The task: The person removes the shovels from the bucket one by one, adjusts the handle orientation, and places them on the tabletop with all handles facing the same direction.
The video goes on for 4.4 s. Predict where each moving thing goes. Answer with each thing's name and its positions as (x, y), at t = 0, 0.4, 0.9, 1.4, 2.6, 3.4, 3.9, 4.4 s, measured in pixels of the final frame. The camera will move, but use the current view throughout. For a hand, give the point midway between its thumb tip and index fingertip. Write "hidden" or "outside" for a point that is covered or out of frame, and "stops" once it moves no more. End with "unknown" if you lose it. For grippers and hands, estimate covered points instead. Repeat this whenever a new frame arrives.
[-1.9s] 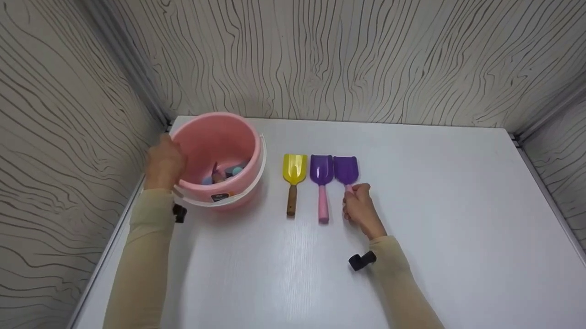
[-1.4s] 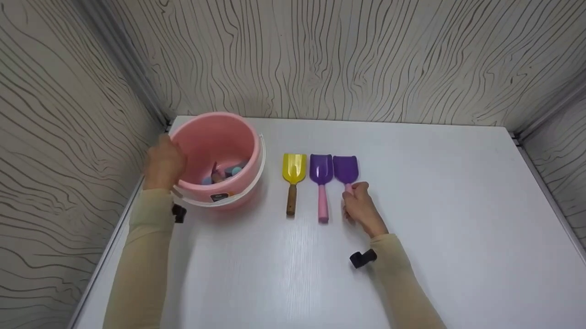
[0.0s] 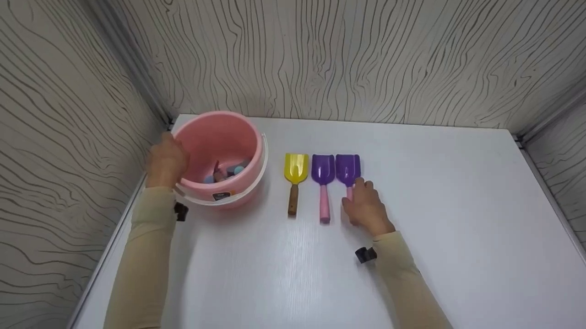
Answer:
dark blue shovel with wooden handle: (219, 174) (219, 174) (219, 174) (219, 174) hidden hidden (208, 172) (207, 162)
right hand: (357, 197) (337, 175) (292, 153) (251, 157) (219, 189) unknown

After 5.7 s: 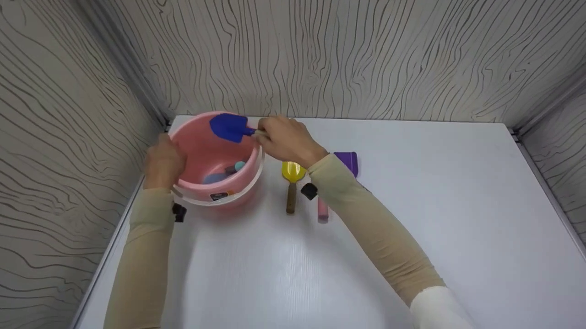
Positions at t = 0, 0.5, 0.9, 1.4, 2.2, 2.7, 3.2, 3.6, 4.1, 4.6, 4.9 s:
dark blue shovel with wooden handle: (244, 130) (290, 121) (323, 126) (357, 144) (384, 173) (380, 178) (375, 180) (374, 181) (373, 181) (372, 176) (372, 176)
right hand: (263, 145) (307, 139) (343, 145) (373, 162) (393, 188) (389, 192) (387, 192) (387, 193) (385, 197) (378, 182) (354, 161)

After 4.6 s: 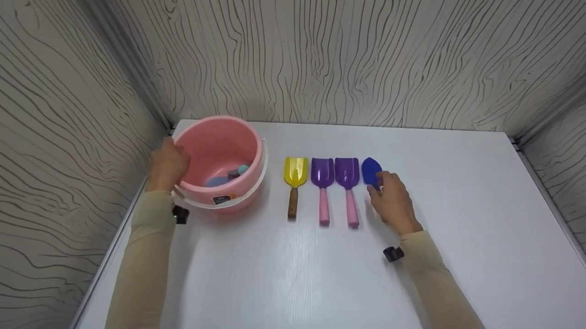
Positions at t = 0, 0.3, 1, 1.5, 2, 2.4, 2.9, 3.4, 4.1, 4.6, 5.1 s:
light blue shovel with teal tip: (223, 180) (223, 180) (223, 180) (223, 180) (223, 180) (223, 180) (223, 180) (217, 177) (216, 181) (217, 179) (215, 168)
right hand: (379, 188) (356, 167) (285, 137) (249, 153) (229, 181) (232, 184) (230, 185) (230, 182) (227, 184) (237, 183) (236, 170)

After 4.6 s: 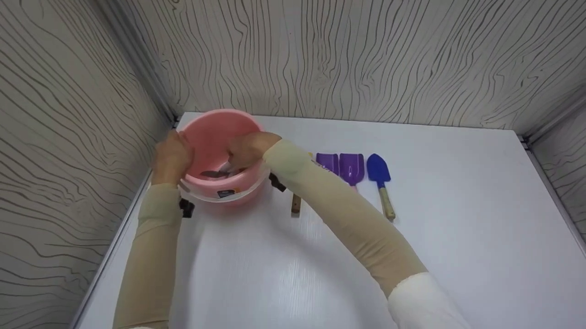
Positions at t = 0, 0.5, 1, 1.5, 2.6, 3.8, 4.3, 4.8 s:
light blue shovel with teal tip: (222, 173) (220, 161) (232, 144) (245, 132) (331, 141) (400, 169) (406, 177) (407, 179)
right hand: (241, 177) (240, 164) (251, 152) (261, 143) (343, 158) (409, 182) (415, 189) (416, 192)

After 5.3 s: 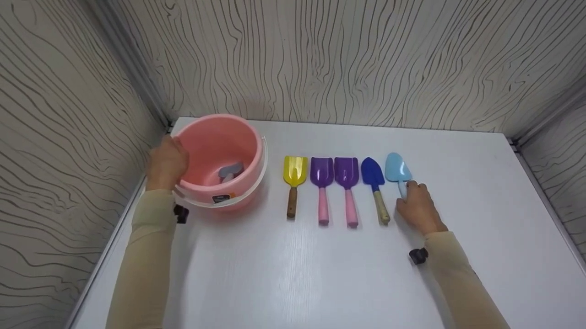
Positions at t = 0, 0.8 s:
light blue shovel with teal tip: (401, 182) (392, 161)
right hand: (411, 199) (393, 178)

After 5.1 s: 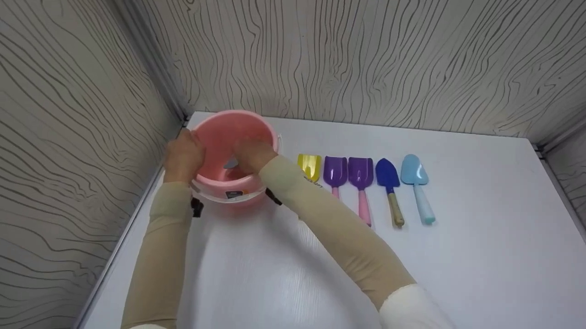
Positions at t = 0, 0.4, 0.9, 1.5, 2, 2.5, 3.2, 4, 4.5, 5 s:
light blue shovel: (237, 160) (235, 150) (237, 140) (264, 140) (310, 142) (379, 153) (436, 167) (449, 182) stops

